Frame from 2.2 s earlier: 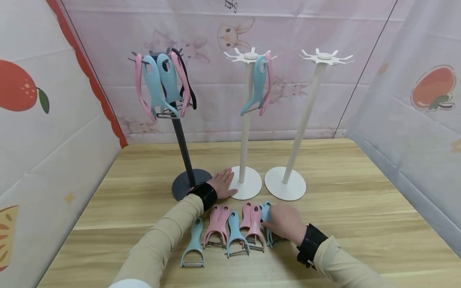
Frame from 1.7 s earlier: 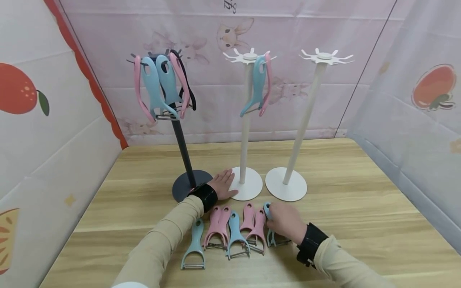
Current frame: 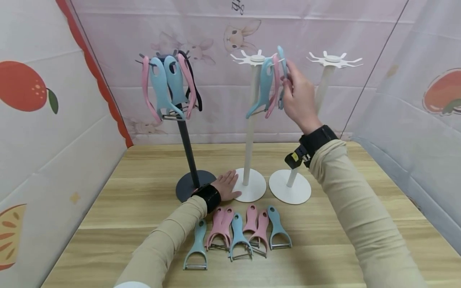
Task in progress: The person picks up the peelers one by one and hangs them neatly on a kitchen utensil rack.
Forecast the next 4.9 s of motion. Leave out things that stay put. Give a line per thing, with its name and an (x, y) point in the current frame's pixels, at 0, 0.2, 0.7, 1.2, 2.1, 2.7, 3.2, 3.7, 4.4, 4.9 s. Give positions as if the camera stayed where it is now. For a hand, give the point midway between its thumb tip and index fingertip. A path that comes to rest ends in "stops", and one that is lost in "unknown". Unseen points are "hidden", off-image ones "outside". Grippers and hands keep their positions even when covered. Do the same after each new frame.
light blue peeler: (282, 75) (280, 73) (274, 78) stops
pale teal peeler: (198, 244) (198, 244) (198, 244) (198, 244) (198, 244) (198, 244) (201, 241) (197, 229) (220, 151) (238, 98)
right hand: (281, 69) (277, 68) (273, 72) (275, 115) (250, 183) (247, 188) stops

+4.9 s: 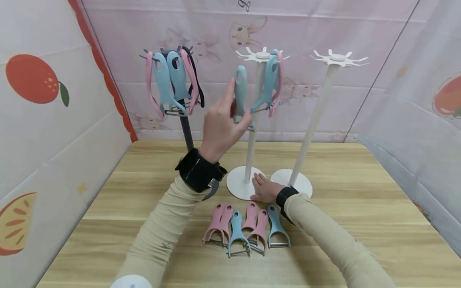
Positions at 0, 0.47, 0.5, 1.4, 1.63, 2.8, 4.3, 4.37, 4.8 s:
pale teal peeler: (241, 96) (258, 84) stops
pink peeler: (215, 223) (215, 223) (215, 223) (215, 223) (215, 223) (213, 218) (236, 78) (238, 78) (241, 82)
left hand: (238, 96) (254, 84) (254, 84) (229, 157) (221, 186) (209, 215) (234, 77) (236, 77) (237, 83)

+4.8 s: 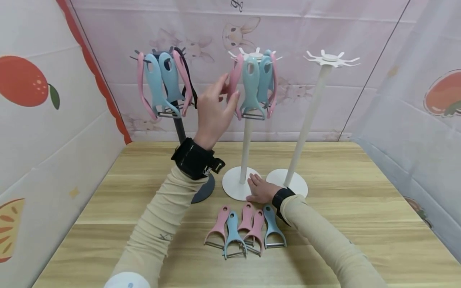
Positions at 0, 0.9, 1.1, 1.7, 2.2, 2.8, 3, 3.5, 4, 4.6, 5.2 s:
pink peeler: (220, 226) (220, 226) (220, 226) (220, 226) (220, 226) (224, 220) (225, 220) (239, 183) (283, 118) (313, 83) (312, 87)
left hand: (230, 84) (224, 157) (223, 174) (231, 197) (230, 204) (221, 224) (221, 223) (237, 183) (278, 123) (307, 87) (292, 120)
right hand: (244, 188) (250, 185) (261, 192) (292, 195) (290, 187) (288, 190) stops

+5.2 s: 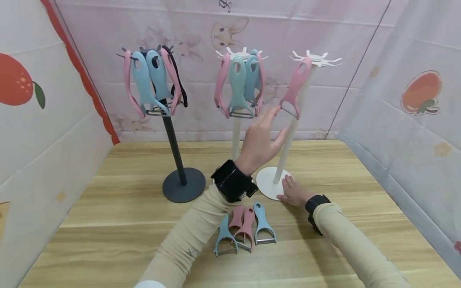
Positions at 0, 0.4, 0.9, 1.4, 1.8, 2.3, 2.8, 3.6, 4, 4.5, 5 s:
light blue peeler: (224, 233) (224, 233) (224, 233) (220, 236) (220, 232) (252, 177) (279, 107) (289, 79) (289, 79) stops
left hand: (279, 118) (253, 170) (226, 208) (222, 223) (223, 219) (251, 169) (275, 102) (286, 79) (285, 98) (270, 156) (260, 184)

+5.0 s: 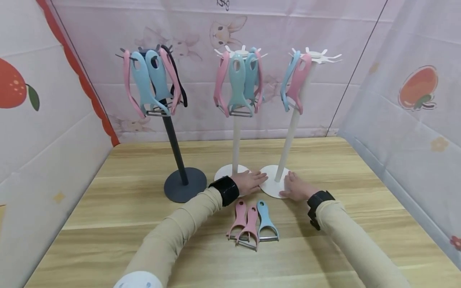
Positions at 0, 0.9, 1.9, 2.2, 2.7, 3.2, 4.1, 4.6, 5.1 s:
light blue peeler: (266, 222) (263, 217) (292, 187) (316, 136) (323, 82) (315, 85) stops
pink peeler: (250, 227) (250, 227) (250, 227) (250, 227) (250, 227) (250, 227) (250, 227) (252, 227) (261, 228)
right hand: (280, 185) (259, 220) (287, 186) (311, 143) (316, 96) (310, 110) (253, 211) (248, 229) (256, 229)

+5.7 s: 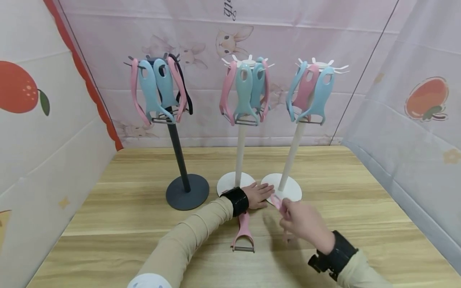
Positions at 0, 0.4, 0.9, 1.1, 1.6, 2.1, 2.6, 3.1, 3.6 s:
pink peeler: (283, 213) (317, 159) (350, 92) (344, 90) (336, 95) stops
pink peeler: (243, 232) (243, 232) (243, 232) (243, 232) (243, 232) (243, 232) (243, 230) (248, 231) (256, 235)
right hand: (280, 218) (315, 164) (346, 100) (341, 95) (335, 106) (262, 205) (239, 238) (241, 238) (255, 243)

